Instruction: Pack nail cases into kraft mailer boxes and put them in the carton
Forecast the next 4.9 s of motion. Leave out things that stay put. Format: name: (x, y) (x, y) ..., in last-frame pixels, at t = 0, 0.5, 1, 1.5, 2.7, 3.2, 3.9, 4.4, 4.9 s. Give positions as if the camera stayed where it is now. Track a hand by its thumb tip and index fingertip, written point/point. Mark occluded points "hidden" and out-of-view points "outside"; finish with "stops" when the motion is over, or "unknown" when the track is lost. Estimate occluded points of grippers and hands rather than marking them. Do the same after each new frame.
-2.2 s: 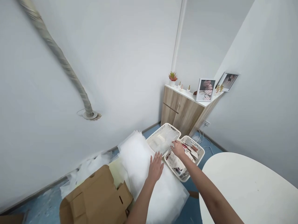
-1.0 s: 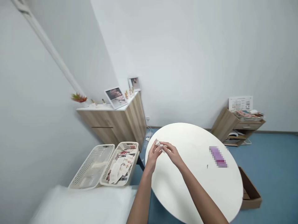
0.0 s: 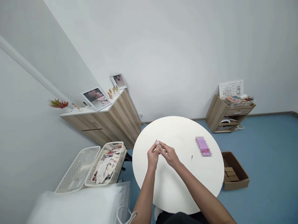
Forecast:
clear plastic nail case: (158, 146) (162, 142) (168, 165) (170, 165) (170, 165) (170, 164) (170, 163) (170, 165) (171, 166)
card of dark press-on nails: hidden hidden hidden hidden (104, 159) (133, 160) (165, 165) stops
left hand: (159, 144)/(158, 140) (152, 144)/(159, 140) (160, 161)/(159, 161) (109, 178)/(106, 173) (110, 181)/(105, 174) (135, 165)/(132, 156) (167, 168)/(161, 162) (165, 168)/(161, 161) (163, 171)/(162, 163)
right hand: (161, 150)/(158, 142) (170, 139)/(166, 140) (176, 161)/(175, 163) (142, 151)/(142, 148) (107, 157)/(104, 158) (140, 158)/(133, 156) (179, 163)/(178, 160) (180, 166)/(178, 164) (181, 166)/(179, 165)

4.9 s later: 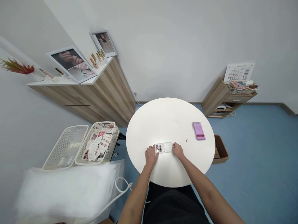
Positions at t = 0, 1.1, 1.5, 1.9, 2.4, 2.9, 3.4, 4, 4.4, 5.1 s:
clear plastic nail case: (164, 147) (160, 148) (159, 148) (163, 131) stops
card of dark press-on nails: (159, 148) (160, 148) (159, 148) (162, 131) stops
white foam wrapping sheet: (68, 190) (68, 190) (68, 190) (68, 190) (68, 190) (68, 190) (66, 197) (101, 159) (150, 143) (153, 141)
left hand: (156, 152)/(155, 145) (156, 162)/(158, 151) (158, 164)/(150, 147) (160, 165)/(151, 147) (158, 159)/(151, 148) (94, 199)/(90, 192) (66, 212)/(74, 208) (108, 170)/(115, 162) (148, 157)/(152, 151) (152, 156)/(153, 150)
right hand: (174, 148)/(172, 147) (161, 157)/(158, 150) (161, 152)/(158, 142) (165, 134)/(163, 127) (157, 138)/(156, 132) (113, 172)/(108, 171) (86, 194)/(76, 193) (123, 148)/(117, 150) (163, 150)/(160, 149) (165, 134)/(165, 127)

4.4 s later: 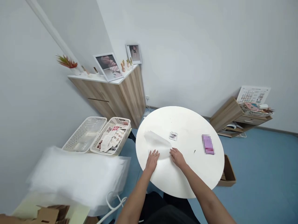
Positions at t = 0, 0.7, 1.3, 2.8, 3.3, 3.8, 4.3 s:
clear plastic nail case: (173, 136) (173, 136) (176, 135) (170, 152) hidden hidden hidden
white foam wrapping sheet: (159, 146) (162, 145) (168, 146) (167, 148) (167, 145) (167, 147) (166, 144)
left hand: (156, 158)/(161, 154) (159, 159)/(161, 153) (163, 159)/(167, 153) (162, 153)/(167, 149) (160, 156)/(168, 149) (163, 155)/(167, 150) (165, 143)/(165, 142)
right hand: (172, 155)/(169, 154) (174, 140)/(174, 133) (176, 140)/(177, 131) (175, 151)/(175, 152) (170, 156)/(167, 149) (171, 153)/(167, 151) (171, 144)/(169, 142)

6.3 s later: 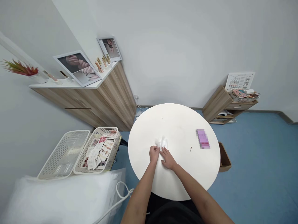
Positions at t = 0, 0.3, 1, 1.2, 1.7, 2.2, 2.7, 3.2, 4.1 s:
white foam wrapping sheet: (162, 144) (162, 143) (164, 143) (162, 140) (163, 139) (166, 137) (168, 135) stops
left hand: (159, 147)/(158, 149) (162, 151)/(164, 149) (163, 147)/(166, 142) (161, 142)/(161, 135) (166, 149)/(166, 140) (146, 169)/(145, 162) outside outside outside
right hand: (163, 161)/(159, 152) (166, 162)/(160, 153) (168, 146)/(163, 142) (164, 139)/(163, 138) (168, 139)/(165, 137) (163, 143)/(159, 139) (101, 223)/(97, 222) outside outside

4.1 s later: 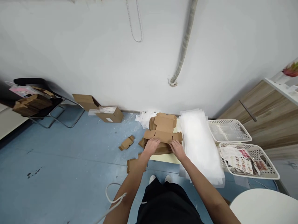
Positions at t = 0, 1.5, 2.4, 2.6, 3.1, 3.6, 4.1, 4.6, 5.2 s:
kraft mailer box: (163, 129) (161, 131) outside outside outside outside outside outside outside
left hand: (156, 143)/(160, 144) (158, 144)/(159, 146) outside outside outside outside outside outside outside
right hand: (170, 145)/(168, 144) (168, 143)/(165, 142) outside outside outside outside outside outside outside

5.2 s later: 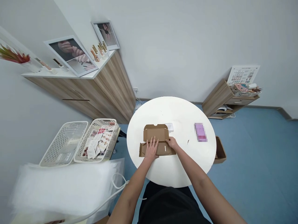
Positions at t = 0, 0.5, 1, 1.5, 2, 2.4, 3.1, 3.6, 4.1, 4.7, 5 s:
left hand: (159, 155)/(159, 139) (160, 155)/(158, 139) (161, 154)/(158, 139) (161, 155)/(158, 139) (159, 156)/(156, 140) (160, 156)/(157, 141) (160, 157)/(157, 141) (161, 157)/(157, 141) (160, 159)/(159, 142) (151, 153)/(151, 145) (149, 156)/(148, 159)
right hand: (166, 140)/(165, 141) (168, 143)/(167, 145) (171, 144)/(172, 146) (168, 148)/(169, 148) (168, 147)/(168, 147) (166, 144)/(164, 142) (172, 140)/(171, 147) (164, 146)/(167, 145) (166, 146)/(168, 144) (163, 157)/(160, 141) (163, 157)/(160, 141)

